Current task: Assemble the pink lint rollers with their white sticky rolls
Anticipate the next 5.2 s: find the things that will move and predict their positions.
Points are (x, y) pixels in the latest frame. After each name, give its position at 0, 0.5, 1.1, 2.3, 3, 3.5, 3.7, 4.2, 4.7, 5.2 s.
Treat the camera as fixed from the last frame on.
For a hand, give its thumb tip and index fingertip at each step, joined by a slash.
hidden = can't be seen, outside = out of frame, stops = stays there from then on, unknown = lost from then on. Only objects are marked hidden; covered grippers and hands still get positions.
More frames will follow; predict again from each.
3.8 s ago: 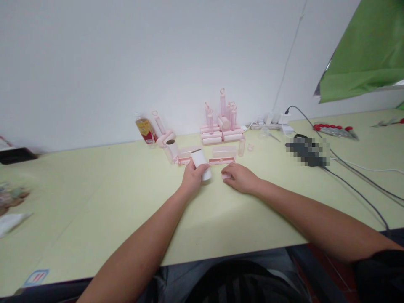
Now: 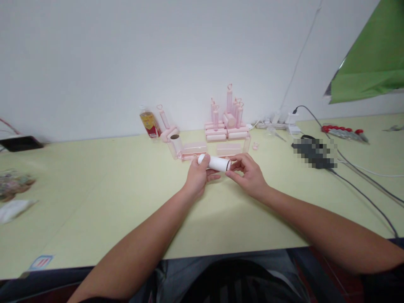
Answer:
white sticky roll: (215, 163) (211, 160) (213, 163) (211, 161) (207, 159) (214, 163) (215, 163) (210, 164) (199, 158) (204, 161)
pink round end cap: (230, 166) (231, 166) (231, 170) (221, 191) (228, 165) (229, 163) (229, 163) (224, 166) (213, 162) (211, 173)
left hand: (211, 155)/(210, 158) (205, 153)/(208, 156) (212, 157)/(204, 154) (207, 154)/(202, 157) (202, 152)/(202, 156) (210, 155)/(211, 158) (210, 156)/(213, 159) (207, 154)/(209, 157) (197, 150)/(199, 153) (208, 153)/(198, 147)
right hand: (227, 173)/(229, 162) (228, 172)/(227, 162) (230, 165)/(235, 164) (227, 180)/(225, 171) (229, 173)/(231, 170) (228, 171)/(232, 171) (228, 170)/(231, 170) (226, 176)/(226, 166) (222, 190)/(213, 176) (239, 169)/(237, 159)

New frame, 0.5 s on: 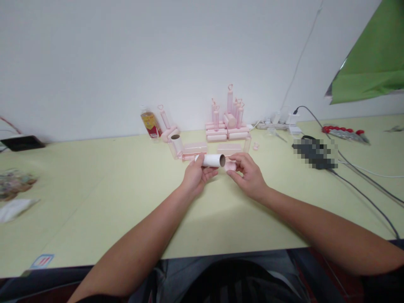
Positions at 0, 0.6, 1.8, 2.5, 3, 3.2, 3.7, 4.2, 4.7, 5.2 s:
white sticky roll: (211, 160) (213, 162) (210, 160) (207, 159) (214, 163) (215, 162) (210, 164) (199, 158) (203, 161) (205, 165)
pink round end cap: (230, 166) (231, 169) (221, 191) (228, 165) (229, 163) (229, 162) (224, 165) (212, 161) (211, 173) (207, 176)
pink roller frame: (227, 158) (227, 158) (227, 158) (227, 158) (227, 158) (227, 158) (227, 158) (227, 158) (227, 158) (225, 171)
left hand: (205, 153)/(208, 156) (212, 156)/(204, 154) (207, 154)/(202, 156) (202, 152)/(202, 155) (209, 155)/(211, 158) (210, 156)/(213, 159) (207, 154)/(209, 157) (197, 149)/(199, 153) (208, 152)/(198, 147) (206, 154)/(206, 154)
right hand: (228, 172)/(227, 161) (230, 164)/(235, 164) (227, 180)/(224, 171) (229, 173)/(231, 170) (227, 171)/(232, 171) (227, 170)/(231, 170) (225, 175)/(225, 166) (222, 190)/(212, 176) (239, 169)/(237, 159) (239, 166)/(234, 162)

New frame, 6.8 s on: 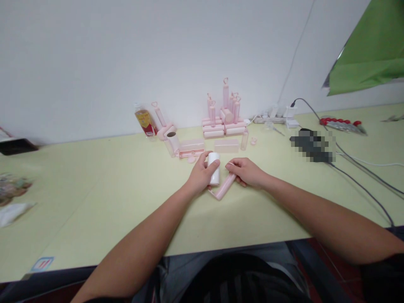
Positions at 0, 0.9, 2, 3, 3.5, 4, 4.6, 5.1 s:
pink roller frame: (226, 185) (226, 183) (227, 176) (225, 175) (225, 175) (223, 174) (221, 175) (223, 172)
left hand: (220, 161)/(215, 154) (226, 168)/(220, 157) (230, 176)/(221, 169) (225, 177)/(223, 169) (225, 177)/(224, 170) (224, 176)/(223, 171) (223, 177)/(220, 173) (224, 176)/(222, 165)
right hand: (226, 166)/(229, 172) (227, 168)/(229, 170) (224, 173)/(229, 177) (223, 170)/(229, 177) (222, 171)/(230, 176) (220, 170)/(228, 176) (218, 170)/(226, 175) (222, 166)/(225, 169)

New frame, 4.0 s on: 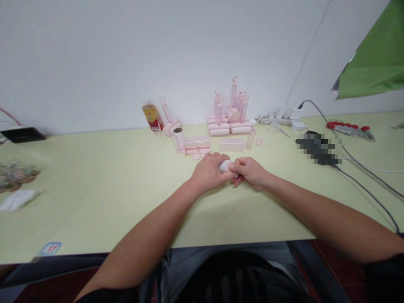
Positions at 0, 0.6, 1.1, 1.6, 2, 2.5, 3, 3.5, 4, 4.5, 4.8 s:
white sticky roll: (225, 167) (224, 166) (223, 165) (226, 163) (227, 162) (221, 162) (217, 158) (211, 157) (212, 158) (213, 161) (215, 161)
pink roller frame: (232, 169) (230, 170) (232, 168) (233, 165) (233, 163) (230, 163) (226, 159) (220, 158) (220, 160) stops
translucent pink handle: (251, 141) (251, 141) (251, 141) (251, 141) (251, 141) (251, 141) (255, 135) (235, 161) (234, 163) stops
left hand: (232, 172)/(230, 167) (231, 173)/(228, 169) (231, 172)/(229, 162) (232, 172)/(228, 156) (231, 169)/(227, 155) (226, 153)/(225, 155) (217, 145)/(219, 154) (218, 151)/(219, 154) (218, 153)/(219, 154) (224, 162)/(220, 157) (227, 163)/(222, 158)
right hand: (228, 166)/(235, 172) (226, 166)/(233, 171) (230, 161)/(232, 166) (233, 160)/(234, 162) (233, 159)/(235, 161) (245, 150)/(245, 139) (249, 147)/(250, 139) (239, 167)/(235, 160) (238, 167)/(234, 164) stops

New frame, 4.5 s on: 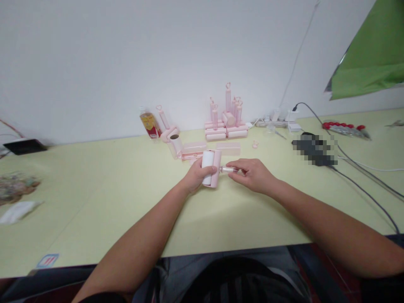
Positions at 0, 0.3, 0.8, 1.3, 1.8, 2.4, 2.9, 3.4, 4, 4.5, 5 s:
white sticky roll: (207, 167) (209, 168) (210, 168) (212, 168) (210, 169) (204, 178) (192, 172) (188, 178) (189, 180) (186, 182) (188, 177)
pink roller frame: (216, 168) (217, 169) (218, 170) (220, 170) (216, 176) (214, 175) (200, 165) (195, 172) (196, 175) (194, 178) (196, 172)
translucent pink handle: (230, 170) (231, 170) (230, 171) (230, 172) (232, 180) (239, 188) (222, 173) (221, 179) (223, 183) (222, 186) (224, 180)
pink hanging loop cap: (255, 145) (255, 145) (255, 145) (255, 145) (252, 148) (249, 152) (231, 171) (229, 177) (230, 181) (228, 184) (230, 180)
left hand: (217, 169)/(214, 163) (220, 170)/(216, 164) (221, 171)/(218, 164) (223, 171)/(218, 163) (219, 173)/(208, 158) (238, 190)/(240, 183) (223, 178)/(222, 175) (223, 183)/(220, 182) (223, 187)/(221, 185) (224, 192)/(221, 189) (225, 185)/(222, 181)
right hand: (231, 174)/(226, 168) (230, 175)/(225, 168) (230, 176)/(225, 169) (229, 173)/(227, 170) (250, 152)/(251, 141) (245, 153)/(247, 150) (229, 173)/(233, 170) (227, 180)/(233, 186) (228, 184)/(237, 188) (226, 190)/(237, 192) (227, 176)/(235, 184)

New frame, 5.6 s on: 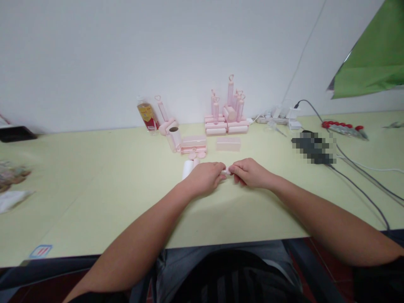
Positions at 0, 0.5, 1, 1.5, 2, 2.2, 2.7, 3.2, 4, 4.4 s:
white sticky roll: (187, 169) (187, 169) (201, 156) (217, 143) (223, 147) (224, 146) (221, 149) (220, 149) (222, 147) (223, 147)
pink roller frame: (195, 163) (196, 163) (212, 186) (209, 144) (214, 147) (215, 147) (213, 147) (211, 148) (212, 145) (214, 145)
translucent pink handle: (223, 173) (225, 176) (213, 160) (190, 141) (195, 141) (195, 141) (193, 140) (191, 138) stops
pink hanging loop cap: (228, 172) (233, 176) (213, 146) (170, 138) (174, 137) (175, 136) (172, 133) (170, 130) stops
translucent pink roller cover: (228, 144) (228, 144) (229, 147) (237, 148) (234, 151) stops
left hand: (225, 177)/(222, 176) (224, 180)/(223, 177) (217, 158)/(215, 159) (183, 135)/(183, 138) (186, 136)/(189, 138) (187, 136)/(189, 138) (185, 135)/(187, 135) (182, 133)/(185, 134) stops
right hand: (229, 168)/(235, 180) (234, 151)/(235, 151) (231, 153)/(234, 144) (240, 150)/(233, 155) (235, 154)/(232, 157) (234, 154)/(231, 158) (231, 160)/(228, 154) (233, 159)/(230, 161) (231, 161)/(228, 154) (233, 160)/(229, 156)

